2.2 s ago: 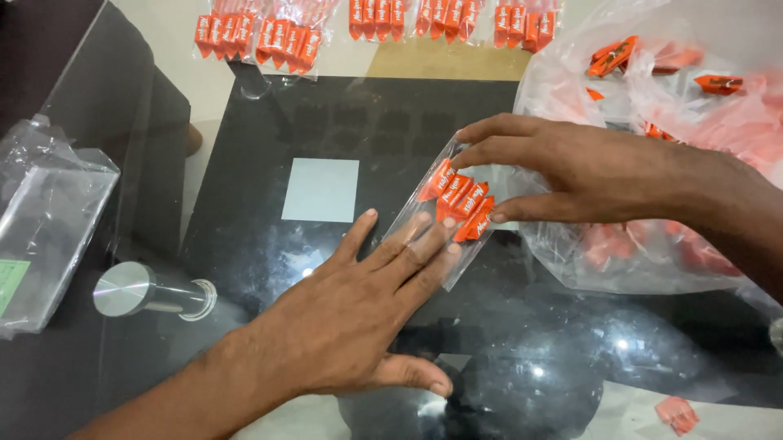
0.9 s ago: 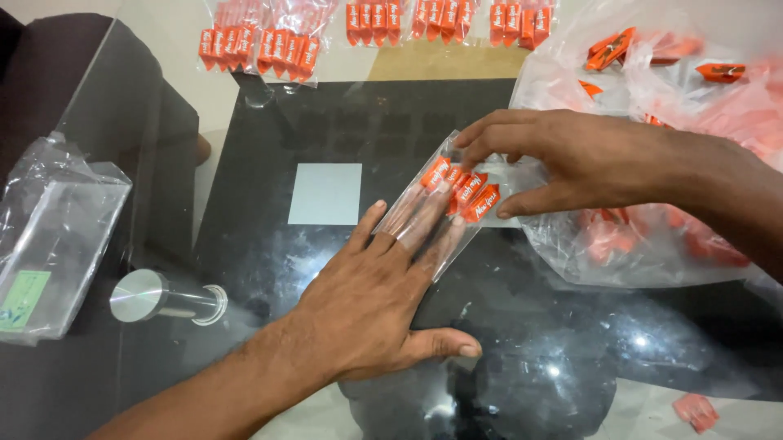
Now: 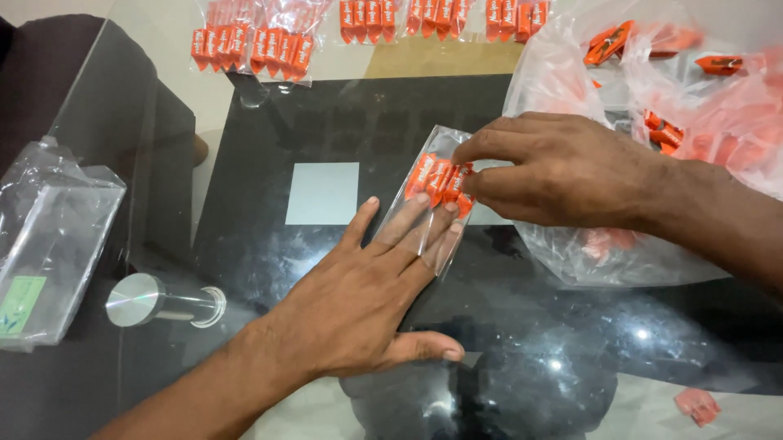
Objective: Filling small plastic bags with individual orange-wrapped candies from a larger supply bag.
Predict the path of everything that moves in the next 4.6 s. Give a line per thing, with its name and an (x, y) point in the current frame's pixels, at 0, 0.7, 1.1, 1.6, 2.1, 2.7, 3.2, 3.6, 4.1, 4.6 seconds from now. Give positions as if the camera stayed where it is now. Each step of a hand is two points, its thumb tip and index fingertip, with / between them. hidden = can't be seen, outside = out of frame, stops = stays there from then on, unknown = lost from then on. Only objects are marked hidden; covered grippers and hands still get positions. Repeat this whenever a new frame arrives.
small clear bag with four orange candies: (429, 198) (434, 195) (433, 197) (439, 195) (437, 191) (443, 194) (431, 193) (415, 207) (420, 202) (432, 201)
left hand: (460, 355)/(459, 226) (456, 373)/(453, 231) (420, 312)/(368, 297) (416, 287)/(410, 243) (417, 286)/(415, 236) (430, 279)/(430, 212) (344, 225)/(402, 187) (394, 218)/(411, 186) (401, 223)/(401, 187) (410, 232)/(418, 195)
right hand: (481, 186)/(470, 188) (430, 288)/(470, 283) (460, 236)/(428, 161) (449, 323)/(405, 202) (488, 311)/(465, 209) (485, 270)/(458, 209) (469, 207)/(453, 199) (478, 193)/(451, 183) (467, 193)/(443, 179) (452, 222)/(435, 189)

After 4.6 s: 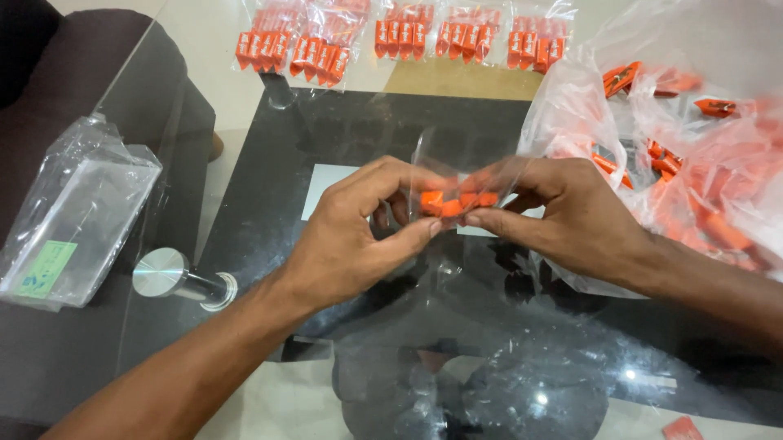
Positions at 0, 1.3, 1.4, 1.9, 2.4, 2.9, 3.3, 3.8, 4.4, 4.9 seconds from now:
small clear bag with four orange candies: (458, 198) (456, 209) (455, 210) (458, 216) (454, 204) (455, 199) (460, 204) (447, 204) (448, 205) (445, 228)
left hand: (436, 223)/(448, 190) (427, 200)/(432, 204) (432, 205)/(430, 202) (435, 217)/(438, 218) (429, 206)/(432, 215) (436, 214)/(427, 167) (434, 209)/(435, 216) (442, 238)/(444, 213) (433, 219)/(439, 210) (431, 209)/(446, 198)
right hand: (473, 220)/(459, 189) (468, 231)/(452, 208) (470, 234)/(459, 204) (466, 242)/(453, 213) (467, 235)/(463, 207) (464, 232)/(451, 198) (470, 228)/(456, 196) (467, 230)/(450, 216) (470, 231)/(467, 191) (485, 229)/(491, 211)

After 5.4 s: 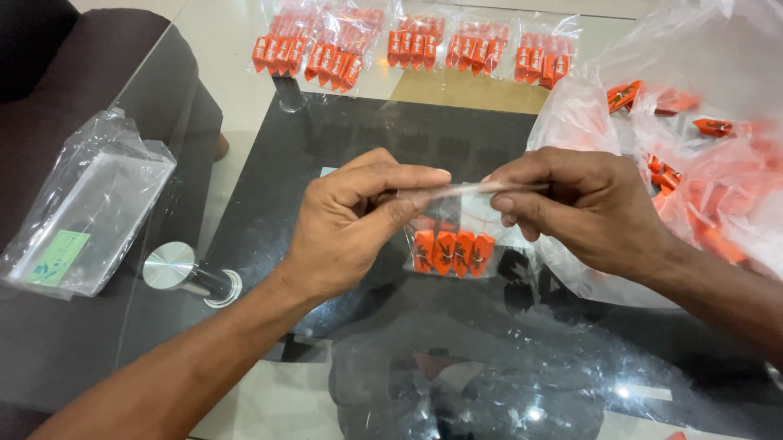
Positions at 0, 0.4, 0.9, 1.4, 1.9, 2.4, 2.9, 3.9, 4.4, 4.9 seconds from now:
small clear bag with four orange candies: (453, 235) (455, 235) (458, 235) (447, 251) (474, 279) (473, 260) (429, 206) (401, 101) (400, 71) (400, 67)
left hand: (423, 197)/(440, 176) (408, 205)/(449, 189) (401, 198)/(449, 175) (437, 205)/(445, 214) (460, 242)/(473, 240) (454, 235)/(464, 236) (411, 191)/(419, 176) (306, 125)/(316, 150) (310, 119)/(304, 159) (339, 135)/(329, 158)
right hand: (502, 208)/(486, 187) (503, 191)/(484, 179) (522, 207)/(492, 191) (525, 207)/(481, 212) (484, 253)/(476, 244) (503, 238)/(505, 237) (449, 175)/(446, 211) (423, 35)/(433, 53) (418, 29)/(420, 37) unknown

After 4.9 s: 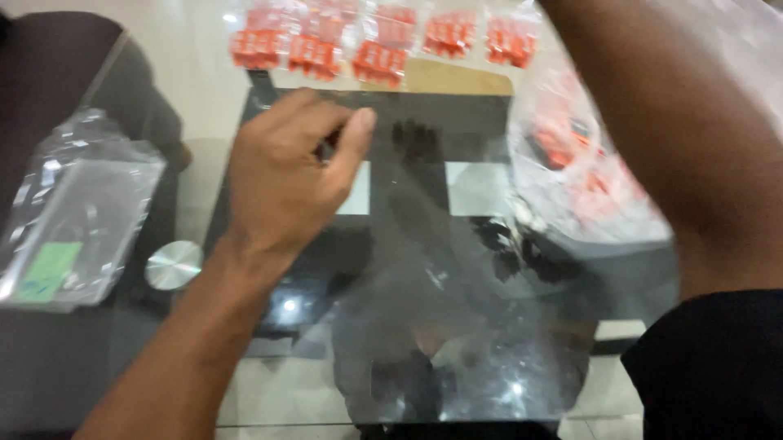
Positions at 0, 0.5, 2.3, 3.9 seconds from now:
left hand: (366, 111)/(354, 136) (393, 142)/(376, 164) (387, 180)/(377, 186) (405, 203)/(400, 204)

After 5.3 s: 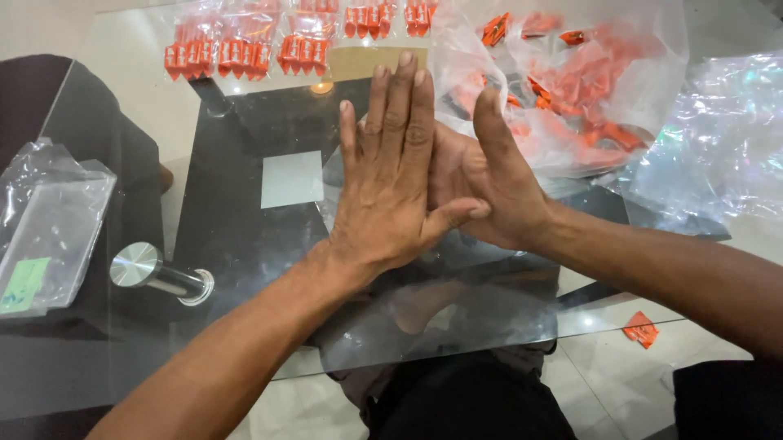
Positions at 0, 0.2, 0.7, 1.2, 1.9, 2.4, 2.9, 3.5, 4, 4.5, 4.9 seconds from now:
small empty clear plastic bag: (373, 171) (380, 164) (396, 139) (412, 152) (424, 158) (437, 138) (430, 153) (416, 169) (391, 149) (399, 164) (416, 183)
left hand: (490, 210)/(424, 81) (486, 207)/(423, 74) (447, 185)/(371, 46) (451, 191)/(403, 70) (423, 205)/(386, 70) (389, 179)/(383, 76) (399, 191)/(394, 102) (401, 239)/(404, 126) (388, 212)/(372, 105) (388, 223)/(375, 112) (407, 232)/(401, 134)
right hand: (480, 98)/(375, 101) (507, 99)/(365, 96) (472, 105)/(365, 146) (422, 164)/(395, 157) (449, 143)/(444, 155) (478, 95)/(499, 117) (471, 131)/(469, 124) (457, 160)/(455, 149) (484, 173)/(489, 181) (531, 141)/(534, 128) (530, 158)/(487, 151)

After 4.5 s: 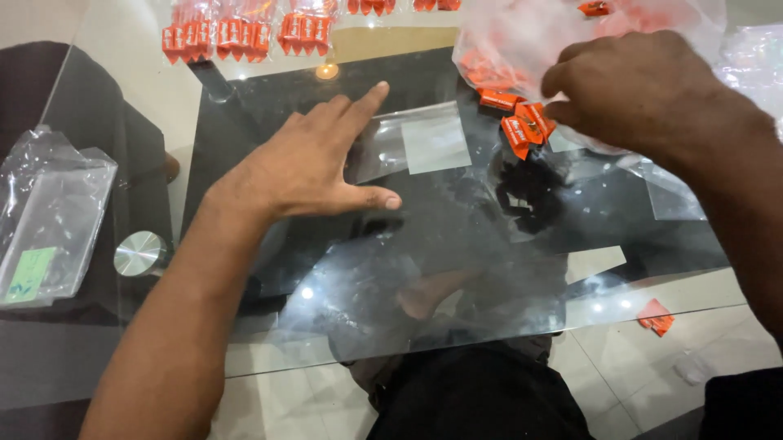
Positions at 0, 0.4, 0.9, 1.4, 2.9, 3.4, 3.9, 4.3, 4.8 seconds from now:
small empty clear plastic bag: (407, 142) (426, 163) (432, 157) (431, 143) (437, 138) (434, 134) (431, 128) (428, 129) (432, 134)
orange-wrapped candy: (515, 137) (526, 138) (507, 139) (493, 150) hidden hidden hidden hidden hidden
left hand: (397, 204)/(382, 87) (417, 214)/(409, 111) (416, 195)/(403, 123) (404, 156)/(394, 137) (441, 192)/(423, 70) (434, 181)/(408, 57) (435, 182)/(407, 59) (432, 184)/(407, 60) (434, 191)/(416, 68)
right hand: (548, 117)/(551, 103) (546, 134)/(500, 128) (523, 145)/(512, 128) (463, 130)/(482, 152) (443, 110)/(474, 151) (461, 99)/(455, 123) (465, 113)/(446, 122) (469, 132)/(440, 126) (464, 137)/(436, 123)

